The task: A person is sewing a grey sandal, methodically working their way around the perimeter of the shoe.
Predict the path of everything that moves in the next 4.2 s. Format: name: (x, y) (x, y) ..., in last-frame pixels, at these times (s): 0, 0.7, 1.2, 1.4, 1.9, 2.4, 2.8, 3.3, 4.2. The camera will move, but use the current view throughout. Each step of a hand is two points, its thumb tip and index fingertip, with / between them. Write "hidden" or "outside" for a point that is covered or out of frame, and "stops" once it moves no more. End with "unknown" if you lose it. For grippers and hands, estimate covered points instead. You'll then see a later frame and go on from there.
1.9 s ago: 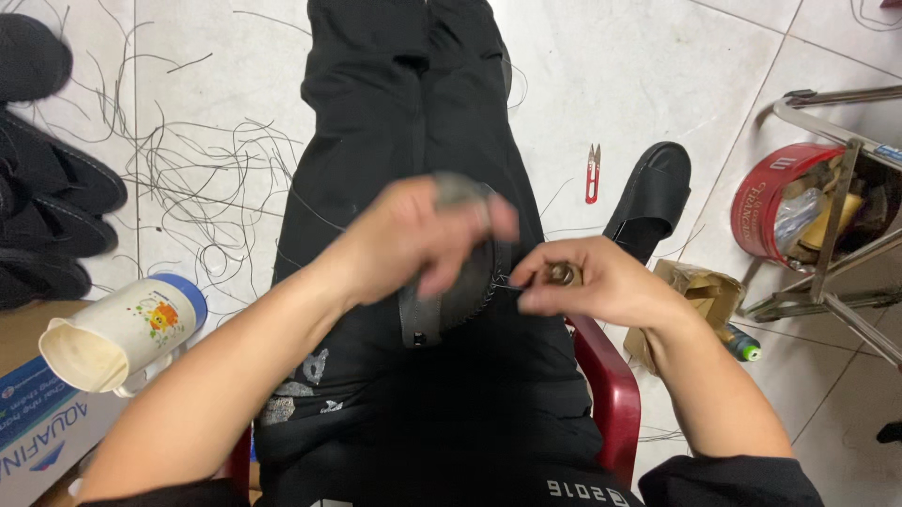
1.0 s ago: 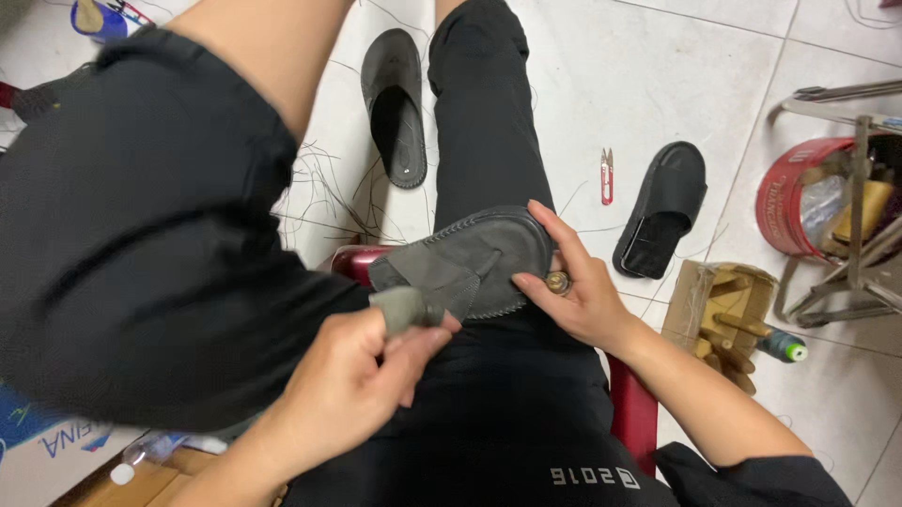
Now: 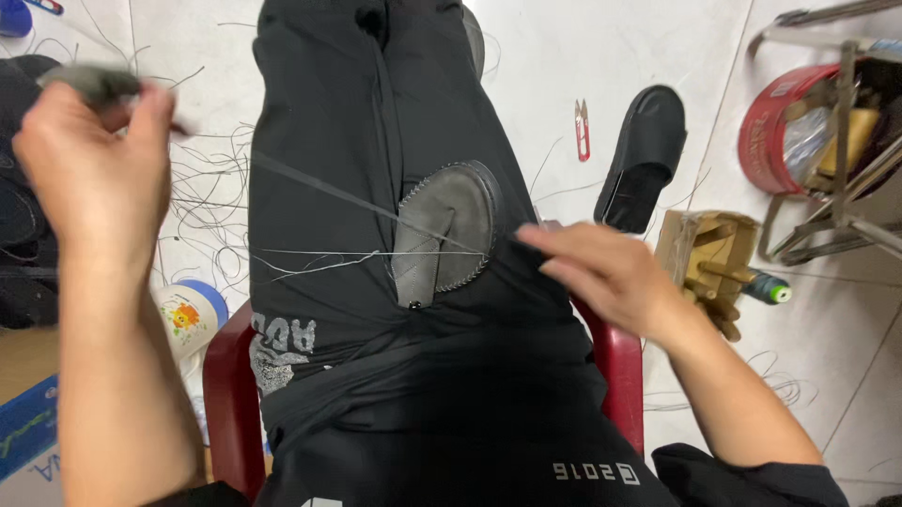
wooden-handled stitching awl: (555, 242) (523, 257) (533, 267) (529, 261) (520, 256) (528, 261) (535, 250) (568, 268) (559, 277)
grey sewing thread: (352, 200) (327, 186) (310, 213) (318, 224) (320, 214) (317, 222) (324, 219) (295, 198) (304, 189)
left hand: (167, 82)/(146, 80) (487, 270)/(439, 242) (482, 265)/(470, 271) (480, 272)/(453, 271) (466, 255)/(474, 264) (466, 256)/(453, 228) (468, 248)/(469, 230) (444, 243)/(416, 226) (433, 209)/(428, 209)
right hand: (550, 263)/(529, 228) (525, 268)/(510, 247) (513, 278)/(511, 234) (532, 267)/(510, 234) (526, 270)/(506, 245) (510, 271)/(508, 240) (543, 269)/(521, 235) (530, 292)/(520, 265) (510, 294)/(493, 278)

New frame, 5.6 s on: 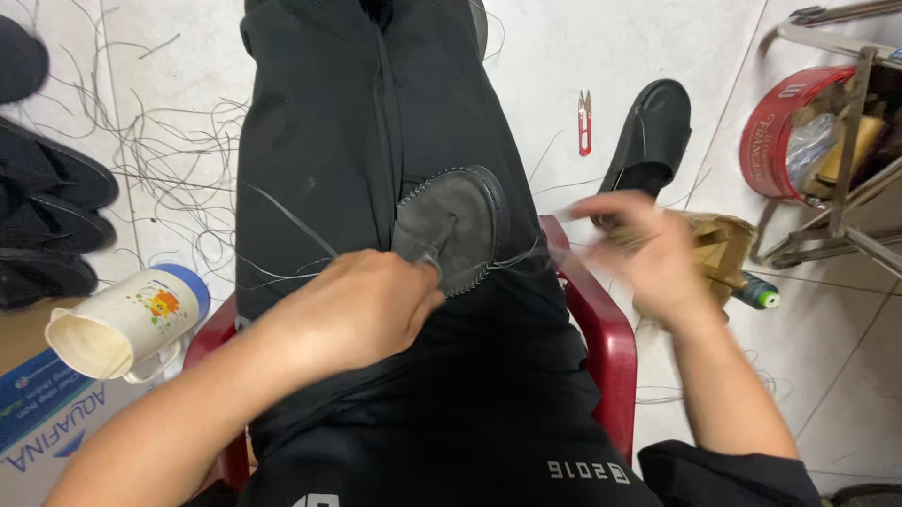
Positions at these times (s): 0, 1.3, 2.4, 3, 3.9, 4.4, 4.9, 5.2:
wooden-handled stitching awl: (615, 234) (538, 264) (537, 255) (574, 256) (662, 215) (556, 228) (537, 250) (535, 251)
grey sewing thread: (303, 228) (345, 120) (339, 145) (338, 156) (315, 196) (442, 144) (366, 175) (313, 162)
left hand: (447, 295)/(415, 310) (480, 272)/(444, 232) (480, 250)/(474, 238) (438, 247)/(429, 268) (444, 280)/(420, 284) (425, 82)/(408, 111) (255, 33)/(235, 29) (481, 259)/(443, 220)
right hand: (585, 244)/(582, 212) (546, 275)/(517, 248) (543, 270)/(520, 240) (518, 267)/(506, 241) (620, 222)/(609, 189) (512, 240)/(511, 243) (548, 266)/(520, 232) (549, 266)/(518, 237)

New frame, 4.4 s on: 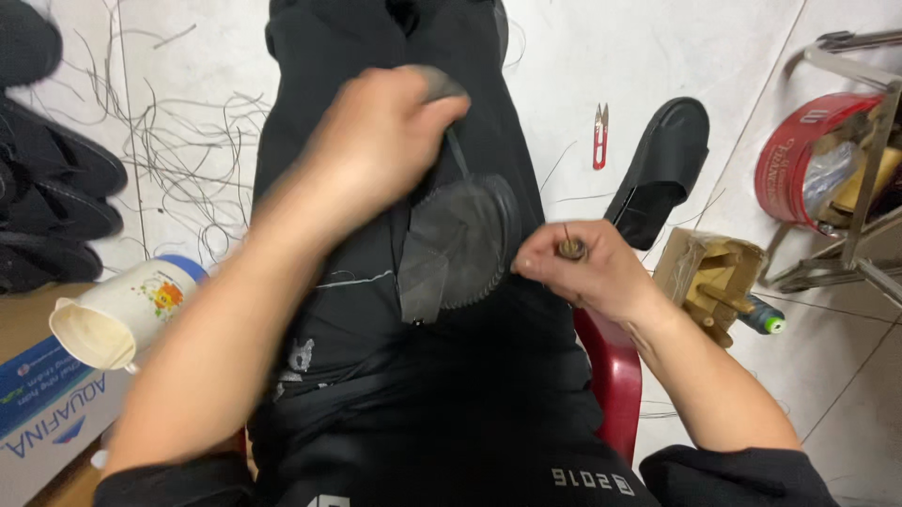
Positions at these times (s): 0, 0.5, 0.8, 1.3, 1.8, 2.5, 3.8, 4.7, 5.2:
wooden-handled stitching awl: (571, 248) (552, 275) (550, 274) (547, 271) (575, 262) (574, 269) (611, 217) (543, 253) (558, 266)
grey sewing thread: (459, 158) (380, 189) (326, 175) (342, 189) (334, 202) (343, 195) (372, 145) (358, 136) (363, 158)
left hand: (446, 95)/(426, 124) (272, 42)/(251, 36) (493, 279)/(457, 239) (474, 291)/(449, 300) (497, 258)/(495, 242) (465, 266)/(433, 284) (506, 207)/(485, 207) (509, 280)/(462, 236) (528, 320)/(481, 272)
right hand: (525, 258)/(523, 260) (563, 291)/(535, 256) (563, 290)/(533, 258) (543, 285)/(536, 265) (581, 281)/(554, 240) (518, 269)/(508, 252) (596, 237)/(577, 179) (539, 268)/(535, 248) (539, 279)/(534, 232)

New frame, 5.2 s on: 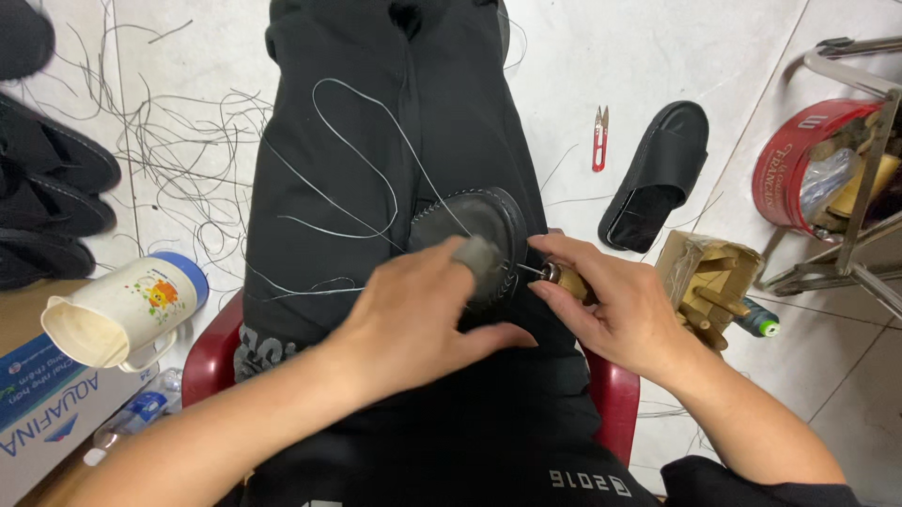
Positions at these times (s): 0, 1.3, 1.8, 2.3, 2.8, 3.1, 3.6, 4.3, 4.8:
grey sandal: (465, 251) (471, 253) (470, 252) (469, 254) (476, 246) (465, 236) (447, 295) (387, 353) (415, 319)
wooden-handled stitching awl: (561, 277) (631, 300) (568, 286) (651, 265) (584, 271) (587, 211) (532, 283) (479, 377) (487, 364)
grey sewing thread: (369, 169) (395, 118) (383, 170) (359, 187) (528, 277) (492, 151) (339, 305) (281, 294) (247, 264)
left hand: (531, 332)/(484, 283) (443, 231)/(439, 232) (454, 253)/(445, 283) (454, 272)/(476, 262) (496, 269)/(508, 288) (488, 73)/(450, 106) (255, 304)/(267, 299) (79, 215)/(62, 200) (454, 362)/(387, 332)
right hand: (542, 290)/(538, 244) (597, 326)/(563, 265) (505, 277)/(503, 246) (614, 251)/(612, 246) (549, 313)/(535, 279) (535, 235)/(535, 242) (489, 286)/(489, 228) (500, 408)/(459, 358) (503, 393)/(461, 342)

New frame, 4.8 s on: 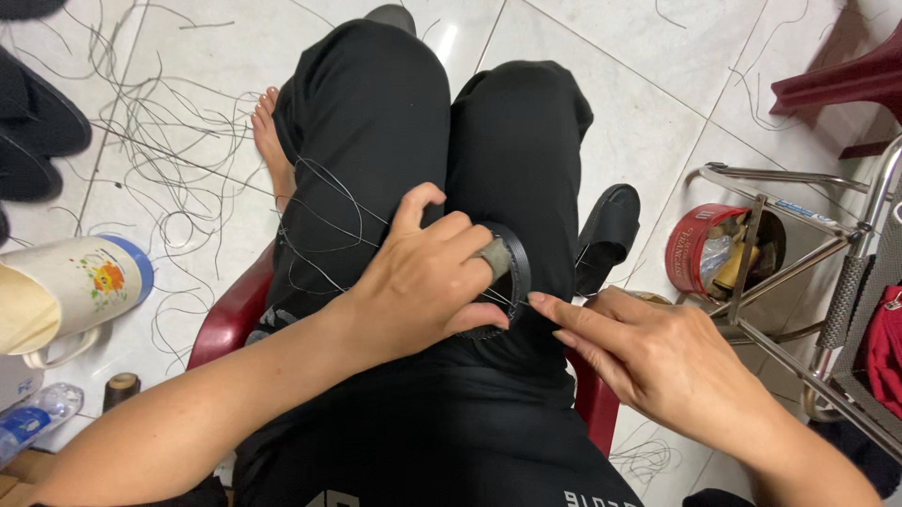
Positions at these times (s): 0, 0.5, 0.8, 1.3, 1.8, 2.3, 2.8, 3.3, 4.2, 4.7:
grey sandal: (482, 282) (461, 274) (476, 283) (474, 276) (478, 279) (469, 274) (471, 276) (483, 275) stops
wooden-handled stitching awl: (555, 314) (564, 321) (572, 316) (609, 334) (772, 303) (591, 281) (559, 273) (550, 297) (563, 302) (567, 295)
grey sewing thread: (338, 211) (330, 231) (347, 241) (492, 292) (545, 299) (506, 221) (424, 213) (365, 175) (357, 214) (359, 223)
left hand: (509, 325)/(463, 286) (470, 336)/(473, 346) (490, 303)/(488, 304) (428, 235)/(434, 235) (479, 294)/(423, 298) (528, 132)/(527, 136) (397, 145)/(416, 125) (512, 319)/(456, 276) (484, 311)/(449, 328) (487, 307)/(464, 303)
right hand: (566, 341)/(535, 295) (542, 338)/(547, 292) (583, 337)/(548, 295) (568, 364)/(557, 313) (780, 233)/(788, 244) (536, 294)/(542, 305) (590, 302)/(559, 256) (571, 323)/(536, 282) (550, 322)/(544, 272) (587, 316)/(543, 275)

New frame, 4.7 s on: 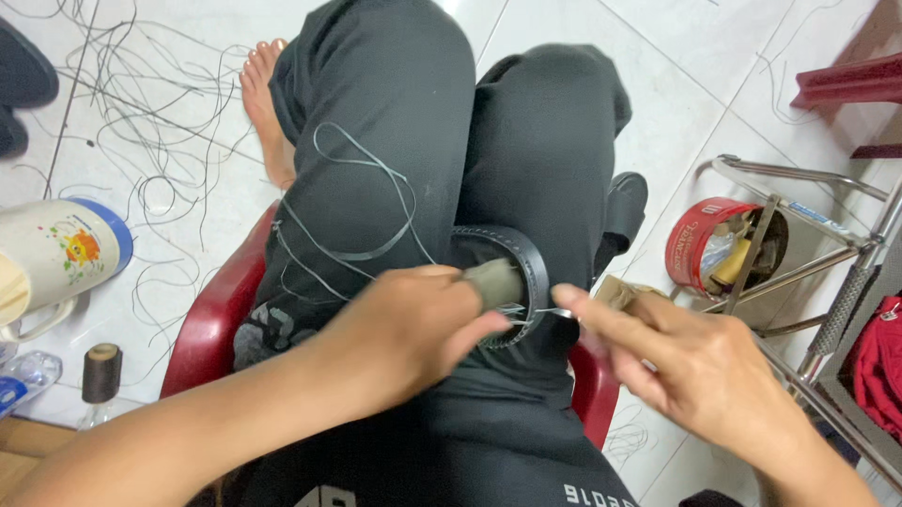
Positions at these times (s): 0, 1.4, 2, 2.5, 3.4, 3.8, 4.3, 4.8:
wooden-handled stitching awl: (589, 321) (620, 329) (625, 300) (650, 268) (568, 319) (569, 325) (640, 345) (637, 322)
grey sewing thread: (369, 225) (395, 222) (540, 248) (379, 182) (364, 183) (351, 207) (346, 210) (369, 207)
left hand: (503, 328)/(478, 319) (518, 331)/(478, 324) (570, 201)/(598, 190) (568, 315)/(540, 293) (526, 340)/(470, 317) (521, 323)/(502, 318) (475, 308)/(468, 321) (508, 309)/(488, 308)
right hand: (608, 343)/(567, 299) (595, 335)/(585, 314) (563, 321)/(569, 328) (634, 304)/(615, 236) (561, 338)/(561, 312) (567, 346)/(558, 291) (643, 357)/(610, 331) (611, 330)/(597, 322)

